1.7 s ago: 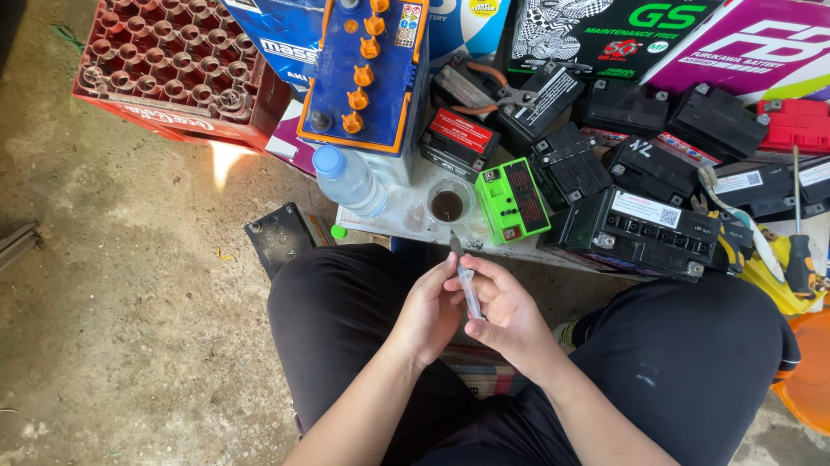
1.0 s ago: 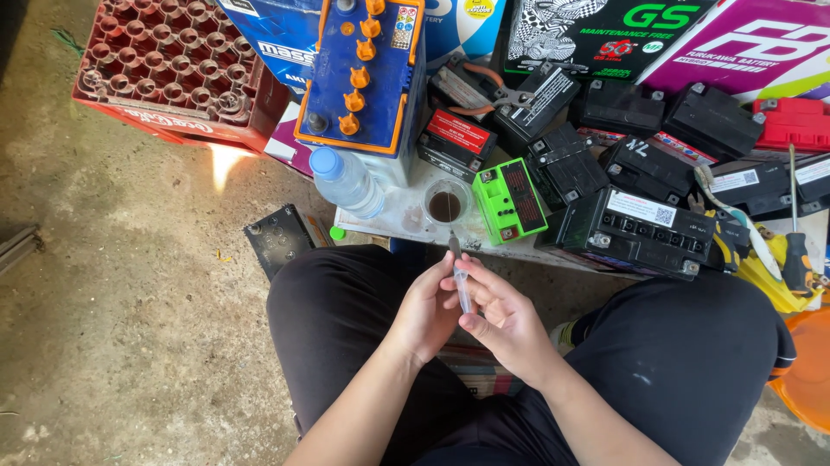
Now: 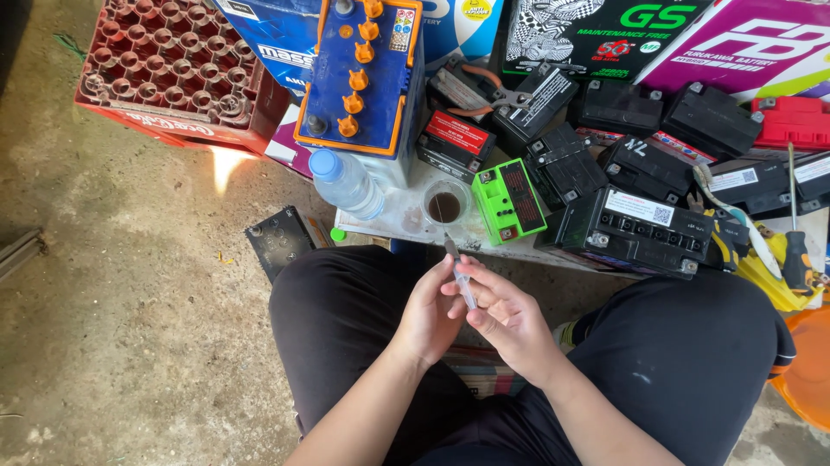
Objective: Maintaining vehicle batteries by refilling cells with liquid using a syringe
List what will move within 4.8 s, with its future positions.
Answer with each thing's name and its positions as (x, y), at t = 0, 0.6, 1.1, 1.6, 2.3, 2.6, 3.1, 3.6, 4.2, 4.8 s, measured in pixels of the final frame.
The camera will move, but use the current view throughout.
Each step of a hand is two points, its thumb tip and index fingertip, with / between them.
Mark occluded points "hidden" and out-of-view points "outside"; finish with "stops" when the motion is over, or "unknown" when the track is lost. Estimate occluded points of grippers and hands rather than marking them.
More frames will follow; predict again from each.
left hand: (445, 259)/(463, 264) (448, 260)/(474, 271) (447, 262)/(475, 268) (450, 263)/(477, 271) (453, 263)/(480, 272) (455, 263)/(480, 272) (464, 260)/(484, 264) (465, 259)/(484, 265) (466, 262)/(485, 270) (461, 259)/(481, 258)
right hand: (466, 316)/(459, 266) (461, 319)/(457, 274) (464, 316)/(459, 273) (471, 312)/(463, 272) (469, 313)/(464, 271) (470, 311)/(467, 276) (469, 303)/(465, 279) stops

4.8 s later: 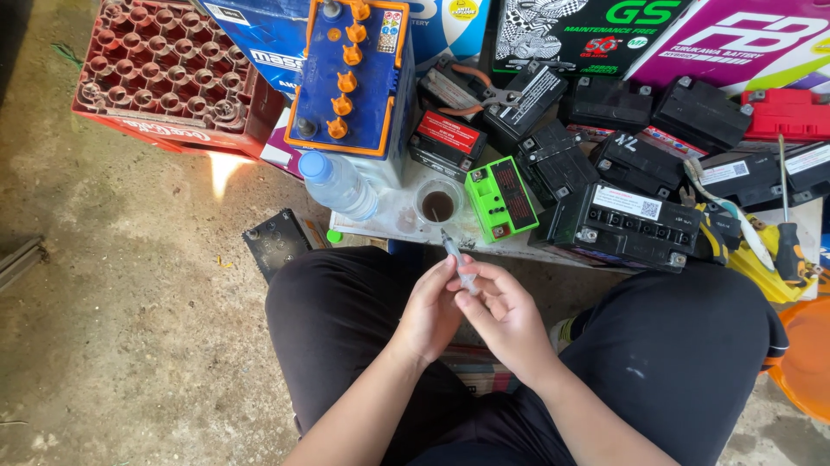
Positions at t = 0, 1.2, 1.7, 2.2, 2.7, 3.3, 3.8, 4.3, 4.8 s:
clear plastic syringe: (458, 263) (825, 203) (811, 213) (757, 214) (763, 208) (752, 212) (744, 208) (747, 214) (748, 203)
left hand: (453, 257)/(473, 255) (626, 247)/(641, 248) (696, 170)/(706, 164) (710, 169)/(724, 161) (730, 177)/(745, 169) (737, 228)/(784, 192) (726, 225)/(762, 215) (721, 224)/(759, 216) (723, 220)/(764, 205)
right hand: (457, 298)/(461, 267) outside outside (746, 214)/(782, 191) (765, 213)/(779, 192) (733, 225)/(759, 208) (734, 218)/(757, 196) (739, 222)/(754, 205) (739, 206)/(764, 190)

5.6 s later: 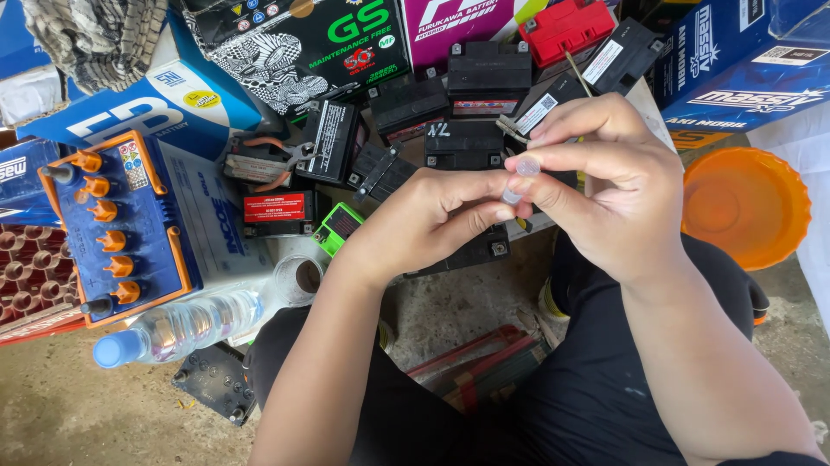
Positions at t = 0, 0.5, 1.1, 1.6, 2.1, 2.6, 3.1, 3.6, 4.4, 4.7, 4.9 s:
right hand: (514, 182)/(525, 165) (518, 172)/(527, 153) (518, 174)/(535, 154) (520, 179)/(542, 155) (524, 178)/(546, 151) (523, 172)/(546, 147) (528, 165)/(551, 137) (529, 163)/(555, 141) (507, 194)/(507, 167) (509, 204)/(508, 163) (513, 214)/(510, 182)

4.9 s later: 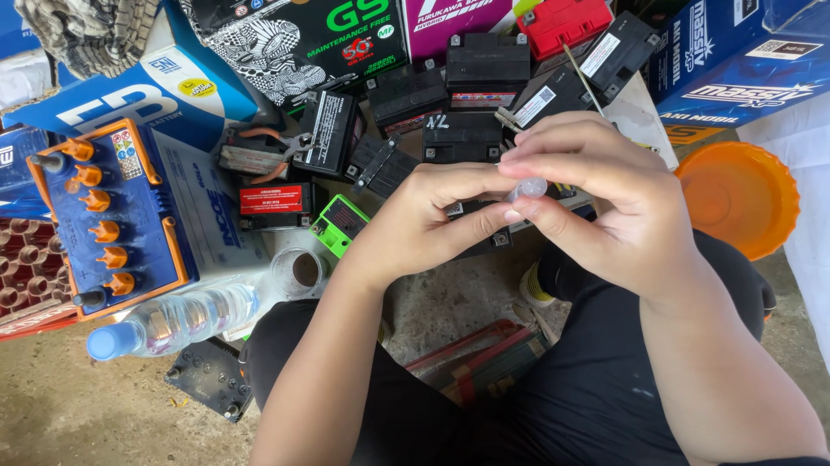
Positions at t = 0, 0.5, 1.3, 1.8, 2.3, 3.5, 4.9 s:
clear plastic syringe: (524, 193) (530, 211) (527, 190) (527, 184) (526, 186) (529, 182) (522, 172)
right hand: (515, 205)/(513, 172) (526, 229)/(523, 199) (513, 201)/(526, 176) (514, 185)/(535, 161) (517, 181)/(539, 155) (534, 163)/(559, 137) (515, 143)/(550, 130)

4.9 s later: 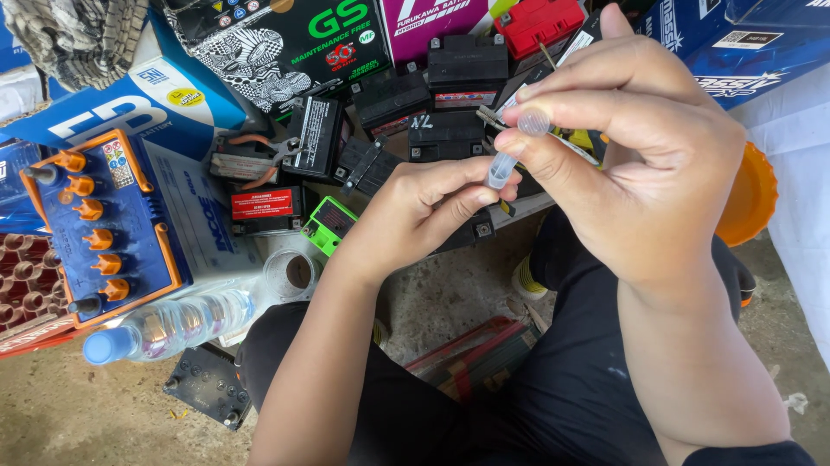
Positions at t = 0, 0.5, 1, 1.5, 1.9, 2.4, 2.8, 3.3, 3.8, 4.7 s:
clear plastic syringe: (503, 167) (509, 181) (503, 181) (504, 258) (320, 355) (312, 354) (314, 352) (309, 343) (309, 345) (559, 190)
left hand: (493, 202)/(511, 172) (496, 208)/(514, 172) (488, 209)/(503, 175) (388, 305)/(379, 304) (286, 340)/(322, 309) (283, 340)/(319, 324) (283, 336)/(320, 323) (279, 334)/(318, 321) (287, 322)/(325, 306) (402, 278)/(405, 270)
right hand: (494, 138)/(526, 124) (502, 169)/(525, 137) (494, 189)/(501, 154) (536, 293)/(566, 277) (341, 405)/(337, 380) (339, 407)/(293, 360) (327, 390)/(300, 362) (322, 377)/(303, 356) (304, 400)/(278, 348) (574, 183)/(564, 148)

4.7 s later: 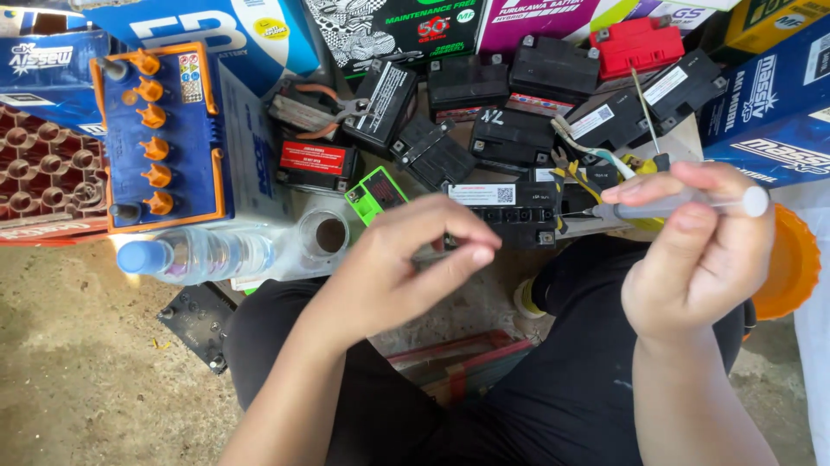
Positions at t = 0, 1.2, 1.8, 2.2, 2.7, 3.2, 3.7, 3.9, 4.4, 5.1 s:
clear plastic syringe: (668, 206) (618, 176) (606, 181) (607, 186) (613, 179) (619, 171) (613, 170) (613, 169) (618, 154) (543, 94)
left hand: (482, 256)/(488, 249) (579, 192)/(632, 148) (580, 194)/(614, 180) (580, 197)/(610, 185) (585, 208)/(620, 184) (599, 196)/(633, 178) (595, 194)/(628, 175) (597, 193)/(627, 179) (595, 184)/(634, 155) (548, 114)/(581, 78)
right hand: (691, 201)/(684, 165) (629, 183)/(622, 155) (611, 193)/(617, 163) (617, 198)/(613, 171) (614, 194)/(627, 153) (625, 175)/(652, 135) (620, 173)/(640, 139) (610, 173)/(645, 136) (617, 169)/(646, 121) (567, 198)/(556, 171)

